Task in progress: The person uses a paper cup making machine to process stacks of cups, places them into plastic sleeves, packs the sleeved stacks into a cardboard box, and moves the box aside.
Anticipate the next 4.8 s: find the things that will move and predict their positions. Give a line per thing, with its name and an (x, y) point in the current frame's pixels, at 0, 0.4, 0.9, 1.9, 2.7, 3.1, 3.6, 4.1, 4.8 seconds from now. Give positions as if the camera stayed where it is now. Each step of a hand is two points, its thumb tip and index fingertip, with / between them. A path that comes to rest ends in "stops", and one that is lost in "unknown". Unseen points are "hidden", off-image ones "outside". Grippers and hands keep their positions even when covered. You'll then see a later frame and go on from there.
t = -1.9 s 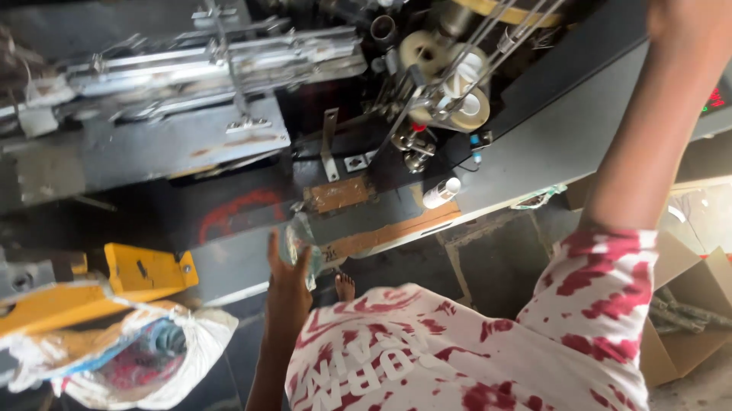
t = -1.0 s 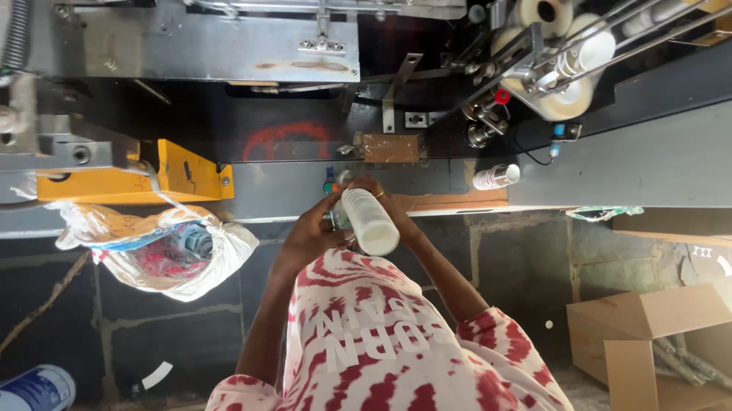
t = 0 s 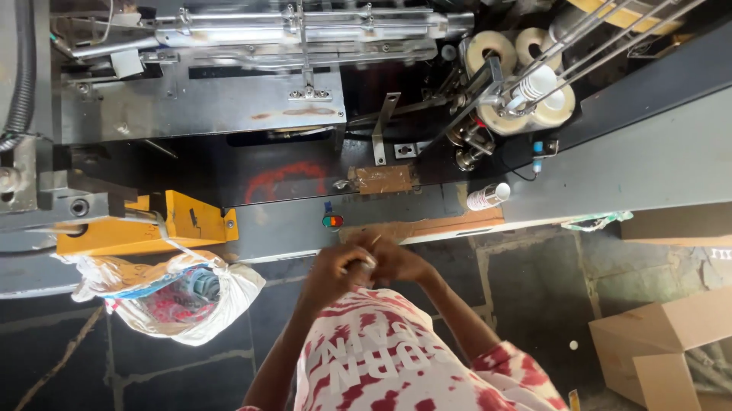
stack of paper cups: (358, 271) (384, 263) (368, 245) (371, 239) (358, 243) (367, 236) (367, 276) (380, 263) (414, 272)
clear plastic sleeve with green print: (358, 271) (396, 247) (368, 242) (368, 237) (358, 240) (364, 238) (365, 274) (380, 259) (416, 265)
left hand: (360, 266)/(367, 251) (386, 279)/(385, 266) (366, 261)/(361, 253) (366, 243)/(368, 228) (346, 235)/(344, 227) (352, 243)/(353, 236) (355, 245)/(358, 250) (375, 247)/(382, 249) (441, 273)/(441, 273)
right hand: (357, 266)/(355, 248) (383, 249)/(390, 262) (373, 256)/(373, 237) (375, 237)/(372, 230) (355, 250)/(353, 226) (362, 242)/(359, 230) (365, 254)/(361, 248) (386, 247)/(391, 251) (448, 261)/(449, 237)

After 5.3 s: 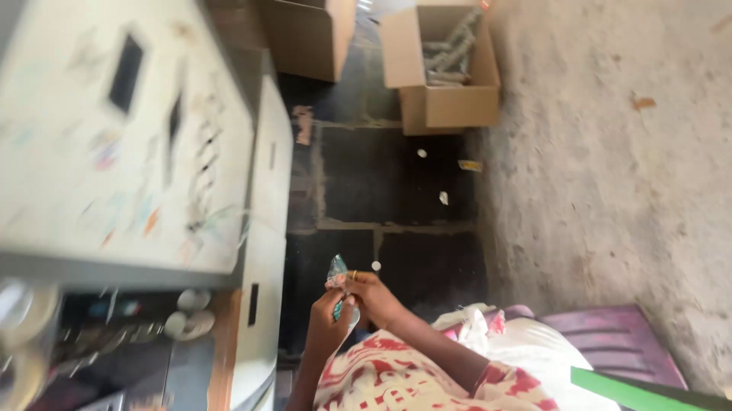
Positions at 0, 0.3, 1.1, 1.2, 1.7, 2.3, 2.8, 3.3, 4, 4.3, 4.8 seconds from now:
stack of paper cups: (347, 314) (382, 245) (441, 31) (442, 65) (458, 101) (458, 101) hidden hidden hidden hidden hidden
clear plastic sleeve with green print: (343, 303) (383, 239) (440, 37) (440, 70) (456, 103) (456, 103) hidden hidden hidden hidden hidden
sleeved stack of paper cups: hidden hidden (428, 68) (428, 68) (428, 68) (428, 68) (439, 82) (433, 84) (442, 79) stops
sleeved stack of paper cups: hidden hidden (459, 51) (459, 51) (459, 51) (447, 64) (471, 69) stops
left hand: (349, 299)/(350, 296) (388, 209)/(391, 213) (447, 10)/(462, 0) (451, 4)/outside (437, 24)/(436, 26) (435, 55)/(439, 47) (456, 65)/(449, 65) (433, 72)/(444, 65) (427, 67)/(435, 71) (425, 73)/(434, 79) (432, 70)/(439, 69)
right hand: (343, 276)/(332, 284) (393, 179)/(390, 192) (448, 27)/(439, 34) (447, 40)/(443, 48) (436, 84)/(437, 92) (439, 68)/(446, 72) (462, 69)/(472, 72) (454, 66)/(459, 67) (465, 38)/(469, 40) unknown

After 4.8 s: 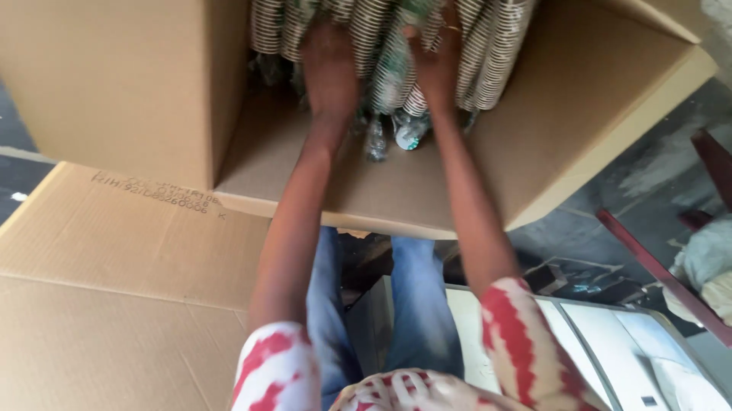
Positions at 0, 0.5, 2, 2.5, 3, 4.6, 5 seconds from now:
left hand: (347, 68)/(348, 34) (364, 80)/(347, 68) (377, 105)/(372, 89) (411, 124)/(368, 129) (411, 117)/(391, 100) (357, 81)/(308, 39) (370, 36)/(356, 20)
right hand: (405, 39)/(440, 11) (395, 126)/(394, 124) (413, 86)/(432, 41) (467, 57)/(495, 54) (454, 115)/(452, 104) (484, 96)/(541, 65) (489, 94)/(524, 65)

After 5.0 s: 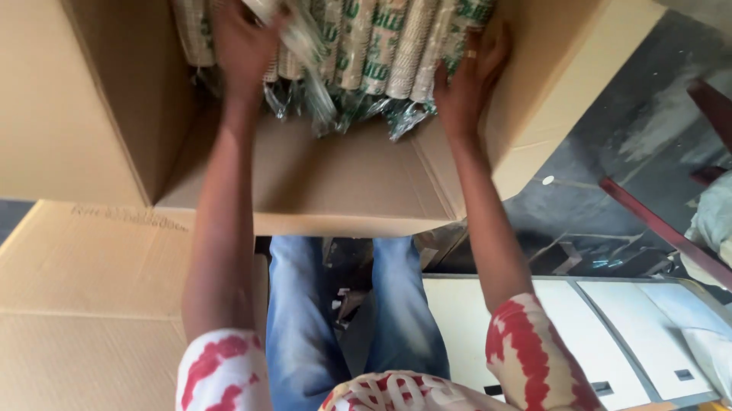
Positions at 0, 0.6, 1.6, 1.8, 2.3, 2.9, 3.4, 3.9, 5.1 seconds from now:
open cardboard box of sleeved cups: (326, 80) (326, 80) (405, 128) (490, 140) (605, 152) (591, 215) stops
left hand: (311, 25)/(296, 12) (365, 69)/(356, 33) (237, 172)/(240, 167) (348, 180)/(352, 163) (502, 186)/(502, 162) (451, 243)/(447, 226) (443, 391)/(429, 385) (569, 373)/(560, 364) outside
right hand: (441, 65)/(466, 31) (374, 162)/(376, 149) (517, 175)/(525, 167) (560, 199)/(566, 193) (645, 199)/(662, 198) (525, 281)/(547, 267) (532, 403)/(531, 390) (592, 378)/(593, 366) outside

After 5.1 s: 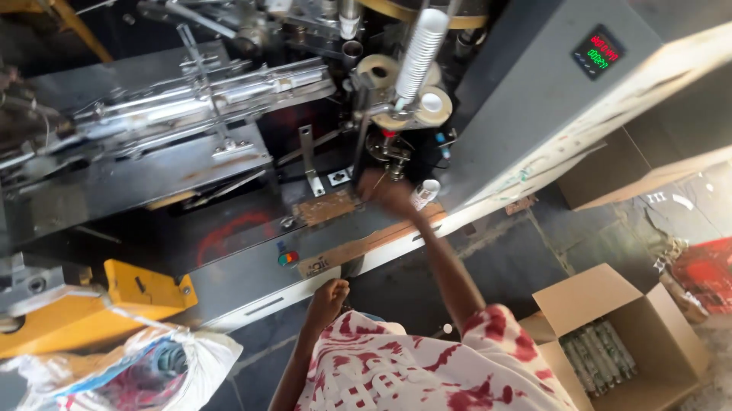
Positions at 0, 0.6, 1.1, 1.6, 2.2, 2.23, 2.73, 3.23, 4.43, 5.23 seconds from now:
long stack of paper cups: (420, 57) (460, 16) (432, 34) (373, 265) (212, 266) stops
left hand: (345, 287)/(345, 283) (316, 289)/(317, 286) (306, 240)/(316, 233) (359, 279)/(357, 265) (205, 289)/(191, 270) (208, 293)/(191, 273) (290, 397)/(290, 402) outside outside outside
right hand: (378, 205)/(366, 193) (430, 59)/(440, 33) (405, 105)/(402, 70) (358, 245)/(357, 233) (258, 257)/(261, 249) (266, 254)/(266, 248) (285, 301)/(295, 319) outside outside outside

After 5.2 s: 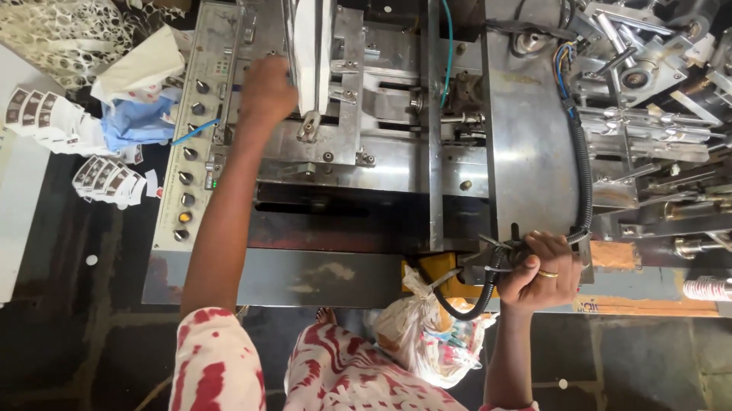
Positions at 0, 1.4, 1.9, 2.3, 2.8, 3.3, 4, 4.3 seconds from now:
short stack of paper cups: outside outside outside outside outside outside (572, 259) (550, 272)
left hand: (288, 90)/(289, 84) (296, 122)/(290, 101) (303, 132)/(298, 106) (305, 133)/(302, 111) (413, 225)/(412, 217) (439, 355)/(439, 327) (562, 386)/(538, 359) (453, 356)/(438, 348)
right hand: (541, 256)/(529, 237) (540, 246)/(531, 232) (544, 241)/(534, 224) (536, 247)/(529, 230) outside outside (584, 266)/(591, 254) (573, 277)/(561, 281)

